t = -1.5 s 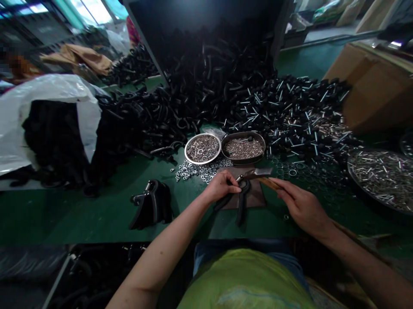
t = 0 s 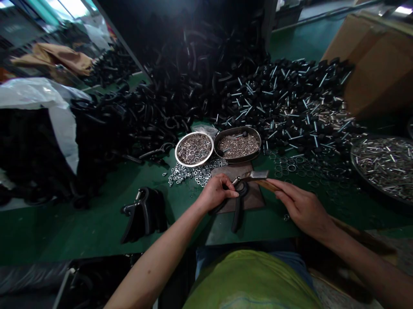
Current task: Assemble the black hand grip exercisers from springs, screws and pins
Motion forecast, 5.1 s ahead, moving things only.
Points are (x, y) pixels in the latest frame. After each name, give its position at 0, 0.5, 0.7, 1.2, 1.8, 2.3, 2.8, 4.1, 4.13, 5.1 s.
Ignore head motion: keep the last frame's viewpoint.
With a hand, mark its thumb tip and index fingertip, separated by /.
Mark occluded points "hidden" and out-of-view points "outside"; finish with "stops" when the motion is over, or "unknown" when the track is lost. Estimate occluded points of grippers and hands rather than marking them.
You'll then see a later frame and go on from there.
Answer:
wooden-handled hammer: (289, 195) (297, 195) (301, 195) (313, 192) stops
left hand: (239, 194)/(234, 192) (238, 196)/(233, 191) (236, 191)/(231, 190) (221, 195)/(219, 198) (225, 202)/(224, 207) (225, 203)/(224, 206) (226, 203)/(225, 207) (225, 203)/(225, 205) (225, 203)/(225, 205) (236, 193)/(232, 194)
right hand: (278, 192)/(266, 181) (291, 194)/(280, 182) (294, 195)/(285, 182) (262, 166)/(258, 162) (235, 138)/(231, 133) (239, 182)/(240, 185) (242, 180)/(241, 182) (241, 174)/(245, 176) (241, 175)/(245, 177) (286, 180)/(282, 174)

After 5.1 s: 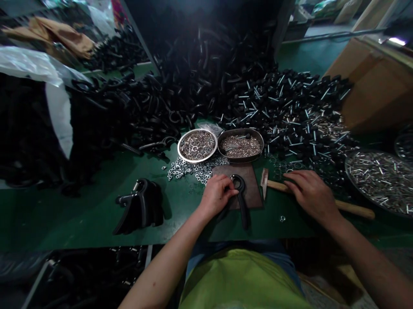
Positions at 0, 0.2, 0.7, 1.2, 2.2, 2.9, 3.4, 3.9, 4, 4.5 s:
wooden-handled hammer: (311, 197) (312, 197) (306, 199) (288, 196) (296, 187) (307, 192) (310, 194) stops
black hand grip exerciser: (236, 195) (236, 195) (235, 197) (233, 195) (127, 204) hidden hidden (125, 204) stops
straight black grip handle: hidden hidden hidden hidden hidden (192, 122) (185, 106) (172, 199) (174, 199) (204, 188)
left hand: (237, 192)/(233, 192) (238, 192)/(232, 190) (237, 195)/(230, 188) (226, 208)/(223, 206) (123, 208)/(123, 208) (197, 122)/(196, 122) (189, 116)/(183, 109) (186, 187)/(184, 187) (190, 191)/(189, 191) (199, 187)/(205, 182)
right hand: (286, 183)/(282, 177) (290, 191)/(291, 181) (293, 194)/(288, 186) (275, 203)/(261, 187) (287, 194)/(280, 176) (288, 181)/(281, 174) (325, 124)/(318, 126) (317, 119)/(324, 125) (319, 119)/(323, 122) (258, 178)/(259, 177)

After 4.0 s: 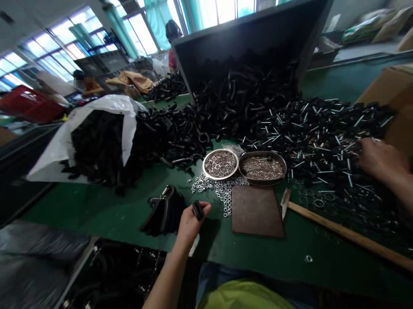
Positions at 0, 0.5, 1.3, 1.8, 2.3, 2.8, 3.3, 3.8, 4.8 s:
straight black grip handle: (197, 211) (224, 206) (225, 226) (234, 237) (249, 244) (244, 244) (254, 243) (256, 235) (241, 229)
steel coil spring: hidden (276, 209) (257, 225) (254, 220) (258, 220) (253, 217) (261, 214) (261, 227) (232, 201)
left hand: (211, 206)/(210, 206) (219, 203)/(225, 200) (241, 222)/(239, 216) (248, 230)/(249, 228) (265, 238)/(259, 232) (257, 235)/(252, 241) (251, 216)/(267, 238) (264, 233)/(264, 241) (236, 207)/(240, 214)
right hand: (352, 149)/(359, 151) (279, 204)/(281, 203) (253, 231)/(255, 225) (252, 221)/(254, 213) (255, 224)/(254, 217) (311, 229)/(312, 230) (266, 229)/(267, 233) (269, 215)/(265, 220) (268, 218)/(262, 215)

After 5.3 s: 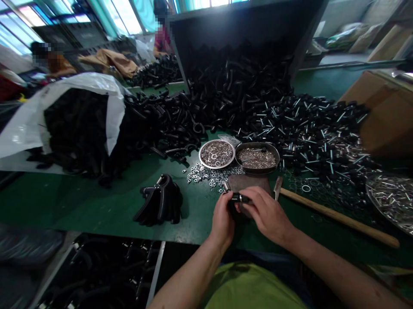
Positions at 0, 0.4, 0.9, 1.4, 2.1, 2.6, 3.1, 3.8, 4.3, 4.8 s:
straight black grip handle: (236, 206) (234, 201) (230, 195) (242, 204) (241, 202) (242, 204) (242, 204) (230, 202) (236, 204) (243, 203)
steel coil spring: (233, 185) (234, 184) (235, 182) hidden hidden hidden (250, 191) (241, 182) (243, 181) (252, 193)
right hand: (246, 200)/(241, 193) (245, 198)/(241, 192) (235, 187)/(239, 194) (205, 160)/(206, 162) (245, 190)/(239, 190) (241, 195)/(239, 195) (255, 165)/(254, 164) (260, 178)/(259, 177) (250, 192)/(250, 195) (271, 193)/(270, 192)

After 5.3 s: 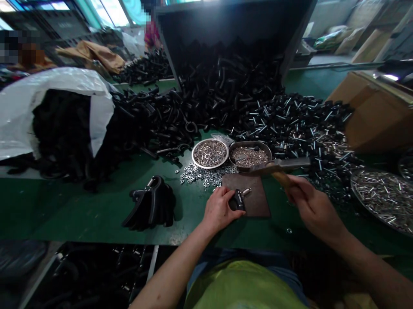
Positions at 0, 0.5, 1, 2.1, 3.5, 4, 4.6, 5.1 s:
wooden-handled hammer: (298, 191) (282, 209) (321, 194) (322, 206) (319, 200) stops
straight black grip handle: (237, 203) (237, 202) (237, 201) (233, 198) (251, 210) (250, 206) (258, 231) (253, 220)
steel coil spring: (246, 191) (246, 191) (247, 191) (243, 186) (246, 186) (245, 179) (247, 191) (242, 193)
adjusting screw with black knob: (240, 201) (240, 201) (241, 200) (238, 196) hidden (246, 188) (249, 208) (252, 210)
hooked black grip handle: hidden hidden hidden hidden (177, 142) (198, 169) (231, 203) (228, 202)
left hand: (245, 213)/(238, 195) (244, 214)/(237, 196) (245, 213)/(237, 195) (246, 205)/(231, 191) (185, 144)/(183, 140) (213, 165)/(206, 157) (261, 217)/(241, 198) (249, 216)/(233, 181)
right hand: (288, 192)/(279, 182) (268, 199)/(260, 191) (290, 196)/(279, 183) (281, 192)/(278, 181) (244, 194)/(239, 194) (251, 183)/(243, 186) (255, 198)/(247, 203) (249, 195)/(244, 204)

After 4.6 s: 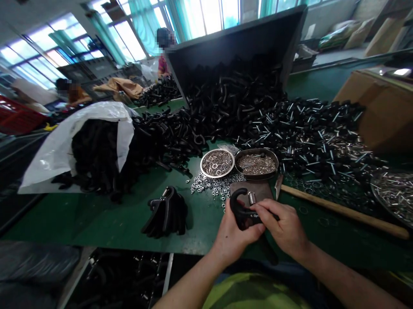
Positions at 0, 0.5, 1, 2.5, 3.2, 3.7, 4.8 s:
straight black grip handle: (263, 239) (260, 228) (259, 242) (258, 226) stops
steel coil spring: (252, 198) (248, 201) (251, 211) (249, 200) stops
adjusting screw with black knob: (254, 215) (259, 217) hidden (261, 209) stops
hooked black grip handle: (237, 211) (235, 210) (238, 224) (240, 219) stops
left hand: (264, 224)/(245, 206) (254, 224)/(237, 189) (255, 235)/(239, 202) (203, 166)/(203, 167) (211, 171)/(210, 170) (208, 195)/(208, 194) (239, 207)/(239, 201)
right hand: (257, 205)/(251, 211) (253, 203)/(250, 211) (245, 214)/(249, 216) (212, 165)/(211, 166) (232, 162)/(227, 162) (214, 171)/(213, 172) (248, 190)/(248, 193)

